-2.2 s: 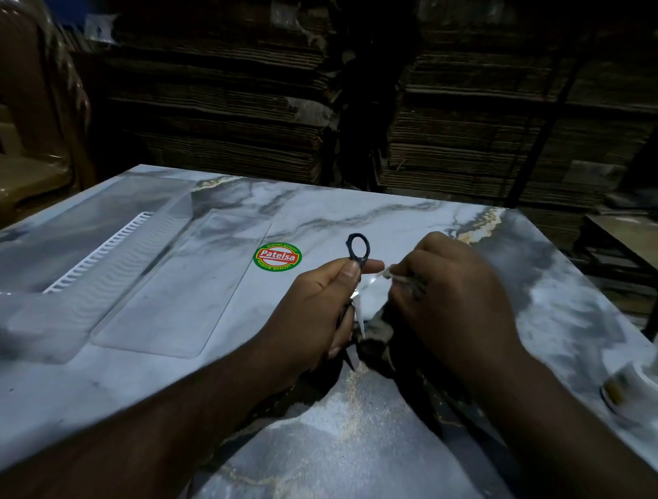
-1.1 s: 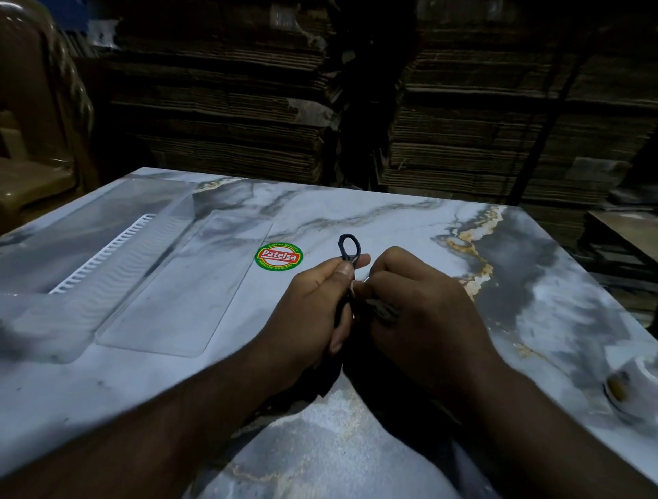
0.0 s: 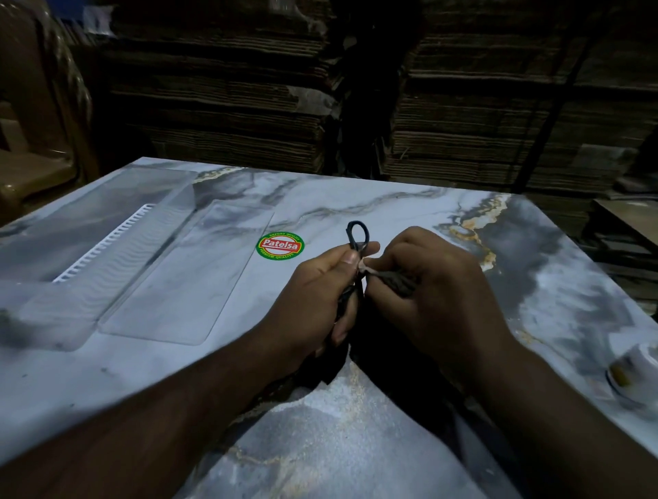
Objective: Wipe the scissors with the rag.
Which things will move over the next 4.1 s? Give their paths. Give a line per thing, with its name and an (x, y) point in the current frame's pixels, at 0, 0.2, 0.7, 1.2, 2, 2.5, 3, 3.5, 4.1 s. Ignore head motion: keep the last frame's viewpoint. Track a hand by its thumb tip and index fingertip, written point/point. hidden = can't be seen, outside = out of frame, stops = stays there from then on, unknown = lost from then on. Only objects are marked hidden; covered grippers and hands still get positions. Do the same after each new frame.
small black-handled scissors: (359, 271) (359, 271) (352, 272) (361, 275) (347, 271) (344, 269) (354, 267) (359, 271) (372, 238)
grey-brown rag: (391, 283) (399, 281) (386, 288) (417, 289) (379, 297) (378, 292) (395, 282) (410, 306) (407, 306)
left hand: (348, 250)/(379, 261) (350, 251)/(382, 253) (347, 248)/(379, 269) (347, 250)/(378, 254) (339, 245)/(366, 235) (338, 246)/(363, 235) (340, 248)/(369, 251) (347, 248)/(386, 256) (335, 217)/(375, 261)
right hand: (369, 274)/(370, 272) (384, 268)/(386, 271) (360, 280)/(360, 270) (404, 253)/(402, 249) (355, 286)/(365, 292) (356, 277)/(365, 289) (368, 266)/(372, 274) (415, 236)/(416, 246) (411, 233)/(413, 234)

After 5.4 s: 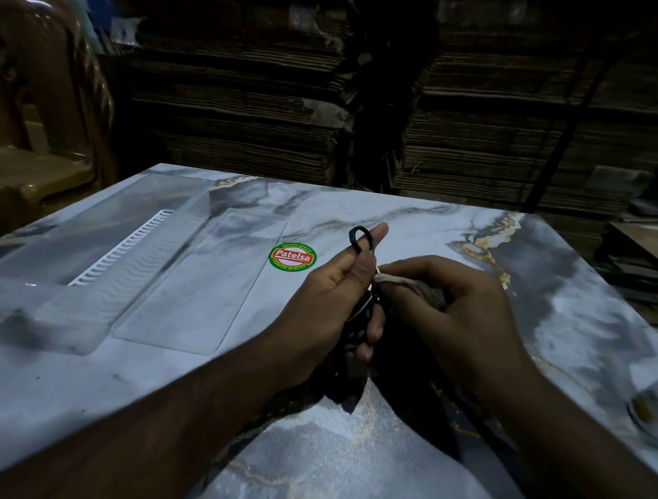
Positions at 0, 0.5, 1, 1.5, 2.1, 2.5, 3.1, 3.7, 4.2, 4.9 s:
small black-handled scissors: (370, 280) (364, 285) (368, 289) (362, 287) (365, 288) (366, 284) (372, 296) (358, 288) (356, 286) (366, 292)
grey-brown rag: (403, 309) (396, 316) (400, 315) (393, 321) (399, 335) (398, 326) (423, 345) (400, 338) (401, 313) (399, 331)
left hand: (375, 251)/(394, 223) (360, 251)/(392, 252) (360, 250)/(396, 253) (354, 251)/(386, 258) (355, 253)/(384, 259) (358, 251)/(387, 258) (362, 261)/(390, 264) (350, 251)/(380, 251) (346, 249)/(376, 254) (360, 257)/(386, 258)
right hand: (386, 283)/(384, 271) (380, 291)/(385, 292) (388, 282)/(390, 284) (380, 299)/(373, 293) (388, 286)/(388, 285) (373, 306)/(373, 307) (414, 274)/(408, 269) (380, 288)/(379, 284) (383, 274)/(396, 247) (378, 293)/(381, 291)

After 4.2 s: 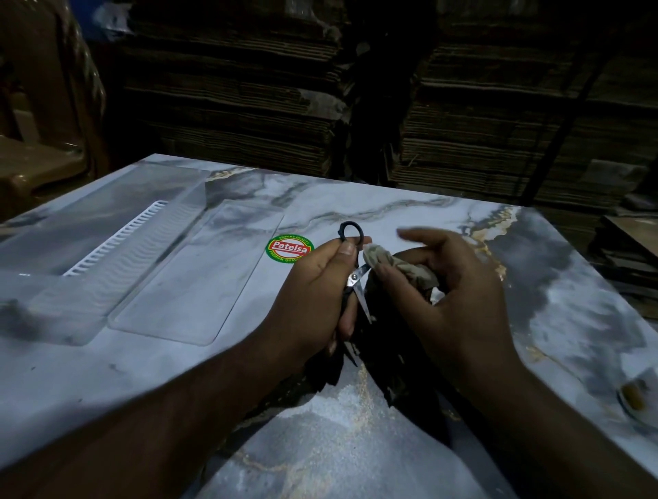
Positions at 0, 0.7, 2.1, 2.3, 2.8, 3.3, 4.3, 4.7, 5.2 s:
grey-brown rag: (399, 303) (397, 322) (381, 331) (376, 333) (374, 330) (371, 332) (371, 330) (375, 333) (390, 335)
left hand: (345, 240)/(375, 245) (359, 248)/(384, 250) (350, 242)/(362, 261) (349, 248)/(360, 265) (347, 250)/(362, 267) (346, 252)/(359, 272) stops
right hand: (382, 265)/(395, 238) (376, 284)/(379, 282) (382, 290)/(370, 276) (375, 295)/(361, 275) (388, 302)/(363, 293) (373, 305)/(354, 304) (376, 319)/(355, 313) (370, 325)/(356, 315) (385, 314)/(383, 309)

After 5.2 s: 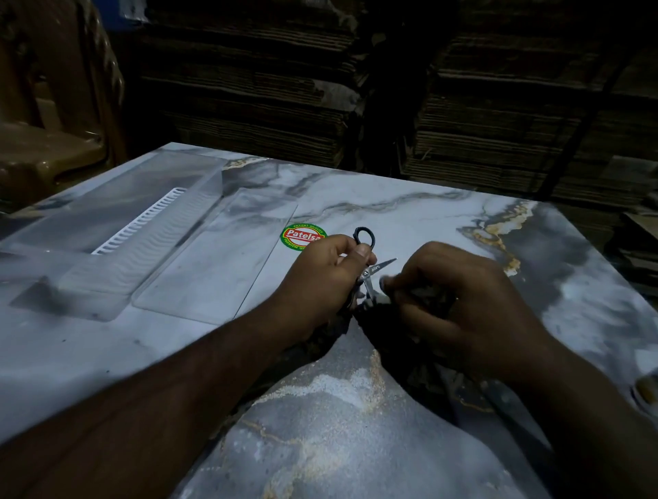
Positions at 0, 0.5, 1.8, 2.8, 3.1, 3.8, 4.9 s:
grey-brown rag: (403, 321) (383, 324) (393, 320) (398, 314) (401, 309) (395, 351) (401, 345)
left hand: (362, 244)/(370, 264) (365, 247)/(372, 267) (365, 241)/(378, 256) (374, 240)/(387, 257) (373, 240)/(384, 258) (366, 233)/(381, 252) (371, 233)/(377, 253)
right hand: (399, 301)/(397, 295) (381, 318)/(380, 314) (384, 295)/(369, 278) (384, 281)/(384, 282) (382, 268)/(378, 264) (383, 283)/(395, 290) (391, 267)/(389, 265)

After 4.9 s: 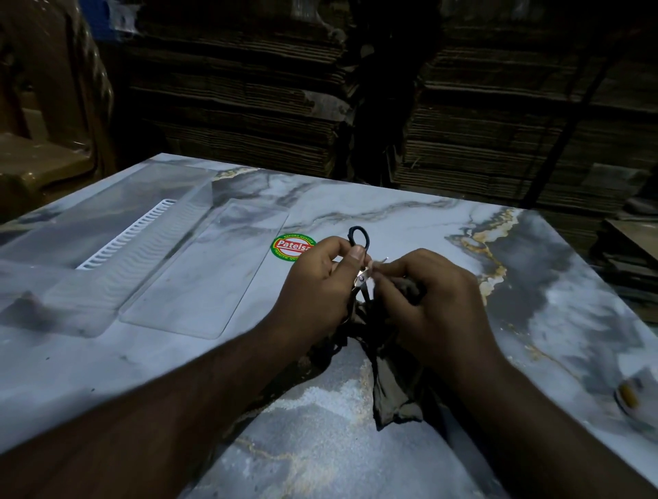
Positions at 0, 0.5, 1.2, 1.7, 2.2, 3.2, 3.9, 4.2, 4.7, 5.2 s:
small black-handled scissors: (361, 277) (358, 266) (353, 268) (356, 268) (357, 272) (360, 273) (362, 279) (359, 274) (346, 268) (333, 257)
grey-brown rag: (391, 355) (400, 336) (388, 302) (387, 301) (395, 309) (406, 307) (400, 325) (408, 304) (404, 328) (394, 347)
left hand: (359, 244)/(366, 263) (347, 239)/(353, 257) (349, 238)/(350, 255) (348, 237)/(348, 258) (348, 243)/(352, 264) (350, 244)/(356, 268) (355, 247)/(353, 269) (350, 244)/(357, 265) (336, 238)/(343, 259) (321, 229)/(333, 248)
right hand: (379, 278)/(378, 276) (411, 260)/(407, 265) (362, 285)/(362, 276) (372, 287)/(368, 276) (375, 300)/(385, 303) (390, 284)/(388, 279) (391, 274)/(388, 268) (388, 274)/(384, 267) (385, 287)/(387, 290) (369, 300)/(379, 305)

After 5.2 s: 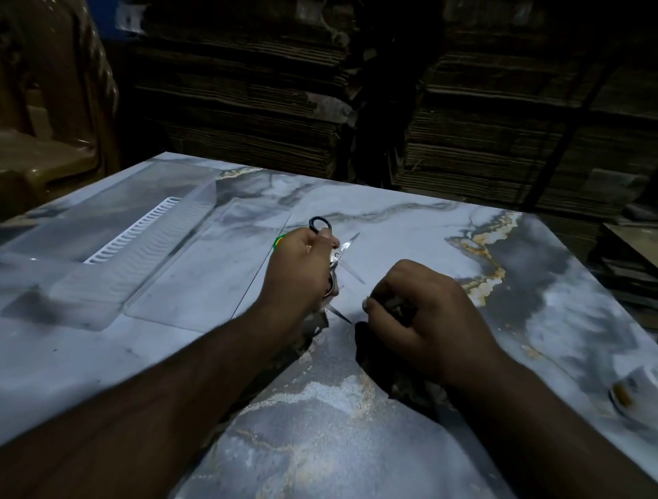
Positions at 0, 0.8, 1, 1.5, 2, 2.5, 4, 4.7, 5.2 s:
small black-handled scissors: (334, 256) (362, 274) (366, 274) (354, 258) (355, 261) (366, 260) (343, 254) (363, 264) (370, 264)
grey-brown rag: (394, 345) (393, 330) (401, 334) (402, 329) (394, 340) (385, 348) (396, 330) (379, 316) (375, 319)
left hand: (323, 228)/(334, 247) (360, 249)/(350, 272) (364, 242)/(356, 266) (346, 232)/(342, 254) (347, 234)/(352, 254) (361, 235)/(359, 252) (334, 228)/(336, 250) (358, 235)/(367, 256) (369, 248)/(365, 266)
right hand: (369, 298)/(379, 304) (379, 280)/(376, 272) (403, 271)/(399, 266) (413, 264)/(409, 264) (379, 272)/(369, 279) (383, 275)/(373, 265) (400, 257)/(390, 259) (390, 251)/(395, 250) (374, 276)/(376, 283)

